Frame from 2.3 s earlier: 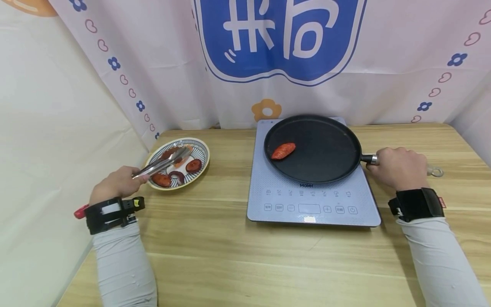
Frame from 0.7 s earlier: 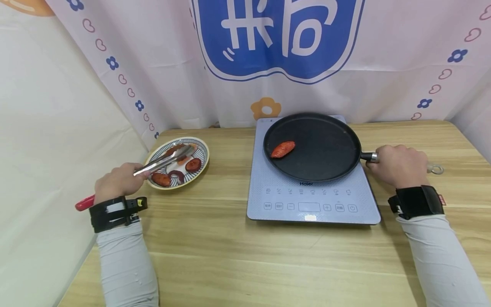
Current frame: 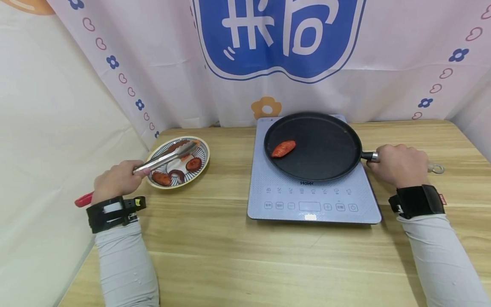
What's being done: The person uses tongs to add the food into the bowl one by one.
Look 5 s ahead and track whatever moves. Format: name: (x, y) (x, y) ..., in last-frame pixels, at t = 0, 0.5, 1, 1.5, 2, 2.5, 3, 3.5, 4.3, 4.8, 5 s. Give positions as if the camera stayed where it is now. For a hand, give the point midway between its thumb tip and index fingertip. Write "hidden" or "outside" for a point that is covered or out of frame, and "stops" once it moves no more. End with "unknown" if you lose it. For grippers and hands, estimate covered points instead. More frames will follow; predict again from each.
metal tongs with red handle: (151, 165) (151, 163) (152, 163) (153, 162) (155, 160) (157, 159) (162, 157) (169, 156) (181, 154) (187, 153) (189, 152)
orange strip of meat: (186, 152) (189, 149) (191, 147) (194, 144) (197, 140) (199, 140) (206, 141) (212, 141) (227, 142) (233, 142) (236, 141)
left hand: (144, 171) (144, 171) (146, 170) (148, 168) (148, 166) (150, 165) (155, 164) (160, 164) (171, 162) (175, 161) (178, 160)

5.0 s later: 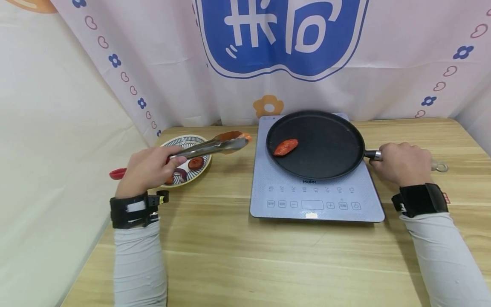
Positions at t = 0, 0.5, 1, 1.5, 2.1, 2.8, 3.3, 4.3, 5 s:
metal tongs with red handle: (192, 151) (201, 150) (212, 150) (222, 150) (238, 149) (253, 154) (258, 156) (261, 158) (260, 159)
orange strip of meat: (239, 140) (249, 141) (262, 141) (273, 142) (290, 143) (304, 151) (305, 156) stops
left hand: (180, 158) (189, 159) (197, 159) (205, 159) (221, 159) (238, 160) (242, 161) (246, 165) (247, 167)

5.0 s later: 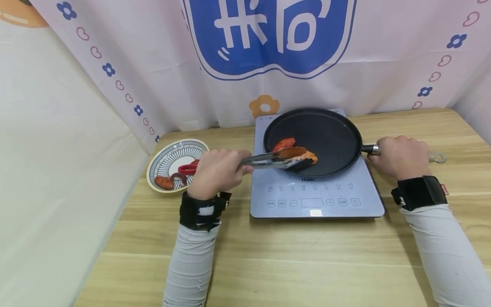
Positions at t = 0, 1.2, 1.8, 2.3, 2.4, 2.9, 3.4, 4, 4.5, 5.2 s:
metal tongs with red handle: (257, 160) (244, 156) (238, 154) (235, 154) (231, 153) (201, 151) (179, 154) (164, 158) (157, 161) (152, 167)
left hand: (244, 169) (231, 166) (224, 164) (222, 164) (219, 163) (193, 163) (173, 166) (157, 170) (152, 174) (148, 179)

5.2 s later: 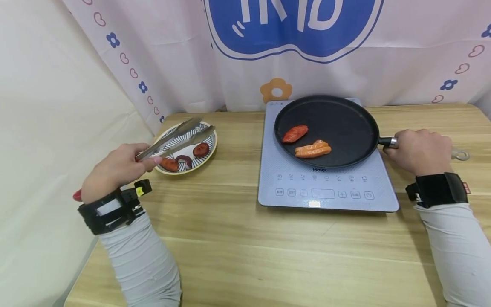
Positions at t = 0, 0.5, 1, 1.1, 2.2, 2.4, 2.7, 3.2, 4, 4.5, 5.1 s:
metal tongs with red handle: (157, 149) (158, 153) (159, 156) (159, 157) (161, 160) (161, 159) (160, 160) (159, 158) (161, 156) (163, 153) (164, 152)
round red food slice: (201, 150) (201, 150) (201, 150) (201, 150) (196, 146) (195, 146) (194, 144) (193, 140) (197, 135) (200, 133) (204, 130)
left hand: (153, 161) (156, 162) (155, 161) (156, 163) (156, 166) (155, 166) (156, 164) (155, 163) (158, 158) (161, 158) (162, 155)

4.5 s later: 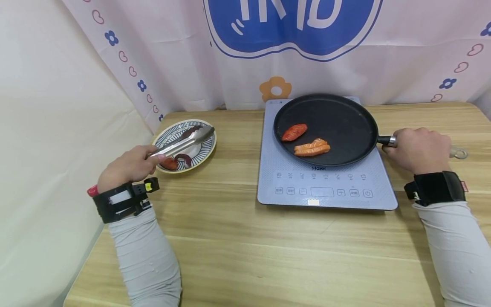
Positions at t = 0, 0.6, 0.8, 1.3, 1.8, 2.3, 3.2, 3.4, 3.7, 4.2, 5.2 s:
metal tongs with red handle: (162, 152) (163, 150) (165, 148) (172, 144) (183, 139) (193, 137) (210, 133) (216, 130) (221, 128) (236, 125) (264, 130)
round red food slice: (199, 131) (203, 129) (205, 127) (213, 122) (224, 120) (233, 119) (252, 117) (258, 114) (262, 113) (279, 111) (293, 116)
left hand: (160, 156) (162, 153) (163, 152) (167, 149) (176, 145) (184, 146) (200, 139) (204, 137) (210, 136) (226, 131) (250, 138)

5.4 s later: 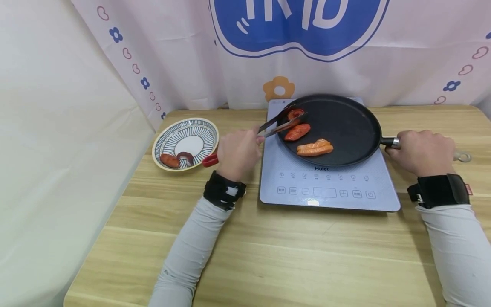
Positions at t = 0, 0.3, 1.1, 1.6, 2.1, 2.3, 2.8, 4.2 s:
metal tongs with red handle: (268, 129) (268, 131) (266, 131) (257, 129) (245, 126) (240, 126) (230, 127) (170, 150)
left hand: (254, 138) (255, 140) (255, 137) (248, 134) (238, 133) (233, 136) (222, 139) (170, 159)

